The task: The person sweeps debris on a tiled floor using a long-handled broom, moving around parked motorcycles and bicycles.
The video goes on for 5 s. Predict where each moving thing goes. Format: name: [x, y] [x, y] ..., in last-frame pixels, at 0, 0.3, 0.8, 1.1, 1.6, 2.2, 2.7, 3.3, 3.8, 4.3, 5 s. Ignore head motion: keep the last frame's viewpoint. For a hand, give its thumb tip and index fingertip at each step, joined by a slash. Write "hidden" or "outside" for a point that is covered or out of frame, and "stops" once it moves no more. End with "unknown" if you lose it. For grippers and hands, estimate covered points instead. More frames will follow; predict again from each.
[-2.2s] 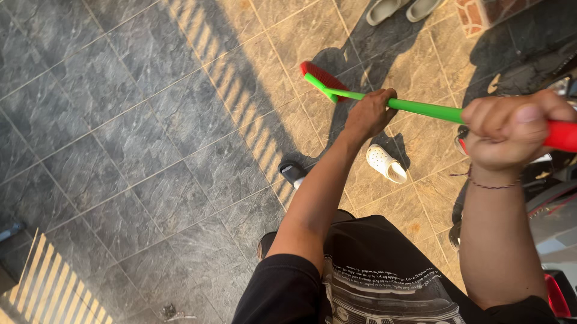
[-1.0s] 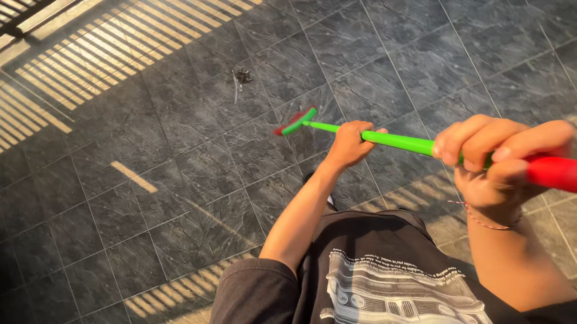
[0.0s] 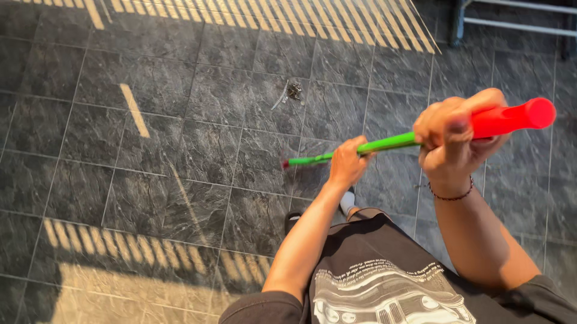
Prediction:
green and red broom: [371, 147] [366, 127] [390, 103] [385, 107] [379, 100] [253, 177] [239, 147] [113, 200] [46, 111] [26, 117] outside
left hand: [374, 150]/[364, 151] [360, 136]/[355, 138] [376, 117]/[371, 121] [373, 107]/[368, 116] [365, 99]/[358, 99] [254, 178]/[248, 167] [278, 139]/[273, 125] [144, 179]/[139, 182] [103, 101]/[100, 107] [82, 120]/[87, 131] outside
right hand: [466, 127]/[462, 116] [413, 73]/[429, 89] [459, 49]/[472, 69] [440, 76]/[456, 89] [464, 62]/[455, 71] [293, 162]/[311, 162] [185, 167]/[223, 162] [105, 218]/[122, 207] outside outside outside

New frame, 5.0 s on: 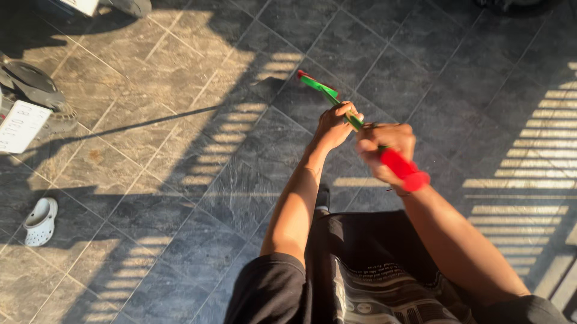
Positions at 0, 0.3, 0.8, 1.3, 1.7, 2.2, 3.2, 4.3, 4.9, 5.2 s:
green and red broom: [355, 122] [329, 90] [316, 85] outside outside outside outside outside outside outside
left hand: [360, 115]/[352, 118] [339, 92]/[336, 92] [314, 108]/[310, 119] outside outside outside outside outside outside outside
right hand: [358, 138]/[373, 152] [336, 73]/[349, 88] [321, 11]/[333, 23] outside outside outside outside outside outside outside

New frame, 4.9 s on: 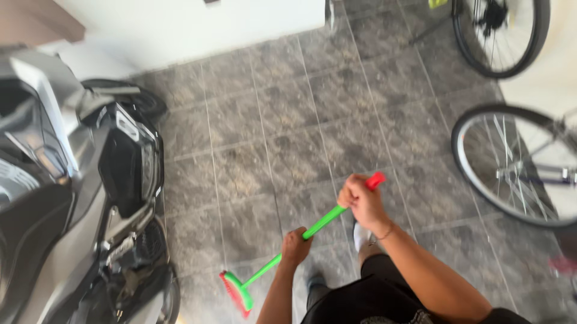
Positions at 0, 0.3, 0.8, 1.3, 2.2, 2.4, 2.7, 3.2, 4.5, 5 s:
green and red broom: [314, 229] [393, 125] [427, 58] [375, 59] outside outside [361, 5] outside outside outside
left hand: [311, 235]/[306, 238] [387, 134]/[378, 137] [420, 79]/[414, 76] [367, 86]/[362, 88] outside outside [358, 35]/[352, 35] outside [346, 30]/[341, 33] outside
right hand: [350, 178]/[360, 196] [447, 90]/[464, 109] [465, 16]/[474, 36] outside/[430, 2] outside outside outside outside outside outside

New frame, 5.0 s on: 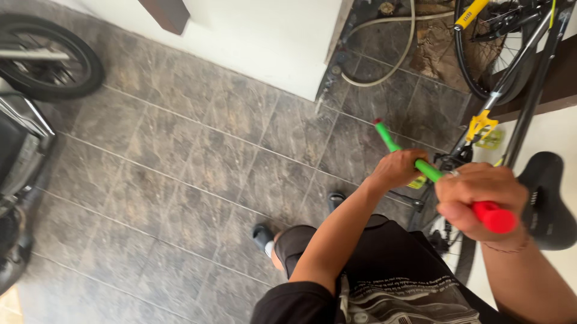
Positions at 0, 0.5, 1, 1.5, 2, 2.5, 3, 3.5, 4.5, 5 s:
green and red broom: [426, 168] [346, 171] [216, 234] [231, 156] [215, 95] [141, 174] [112, 148] [97, 73] [53, 205] [93, 203]
left hand: [427, 174]/[424, 165] [352, 173]/[346, 166] [232, 229]/[227, 228] [258, 152]/[253, 148] [254, 100]/[249, 95] [171, 176]/[164, 172] [148, 151]/[145, 146] [161, 75]/[156, 70] [111, 190]/[117, 190] [165, 185]/[166, 174]
right hand: [442, 207]/[462, 213] [420, 164]/[435, 171] [222, 219]/[242, 225] [255, 150]/[280, 132] [153, 48]/[187, 64] [118, 129]/[131, 134] [94, 86]/[121, 101] outside/[1, 50] outside/[11, 184] outside

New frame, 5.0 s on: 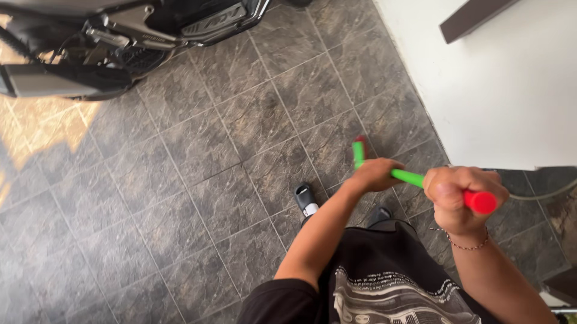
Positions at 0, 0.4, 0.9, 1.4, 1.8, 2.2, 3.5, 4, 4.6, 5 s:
green and red broom: [402, 176] [351, 174] [424, 226] outside outside [405, 291] outside outside outside outside
left hand: [403, 182]/[403, 171] [339, 176]/[338, 168] [398, 210]/[387, 208] [548, 316]/[565, 302] [504, 310]/[507, 298] [378, 273]/[378, 266] outside outside [431, 299]/[431, 295] [429, 308]/[424, 300]
right hand: [447, 179]/[443, 191] [436, 189]/[428, 198] [562, 267]/[551, 278] outside outside outside outside outside outside outside

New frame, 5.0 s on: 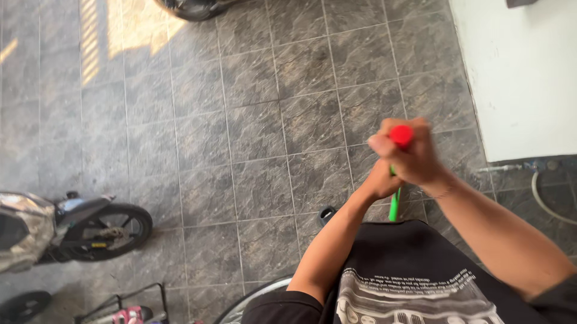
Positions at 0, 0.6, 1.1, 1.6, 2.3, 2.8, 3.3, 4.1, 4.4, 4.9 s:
green and red broom: [395, 173] [320, 157] [349, 113] [519, 50] [377, 32] [317, 36] [388, 47] [337, 83] [459, 121] outside
left hand: [407, 173]/[405, 169] [336, 160]/[333, 159] [345, 116]/[336, 119] [514, 82]/[509, 72] [374, 61]/[370, 52] [321, 61]/[315, 60] [389, 93]/[401, 87] [323, 99]/[320, 93] [423, 139]/[419, 134] [553, 264]/[558, 260]
right hand: [378, 140]/[390, 154] [321, 151]/[333, 158] [387, 112]/[391, 123] outside outside/[436, 4] [370, 1]/[374, 20] [354, 6]/[360, 10] [392, 71]/[379, 88] outside outside

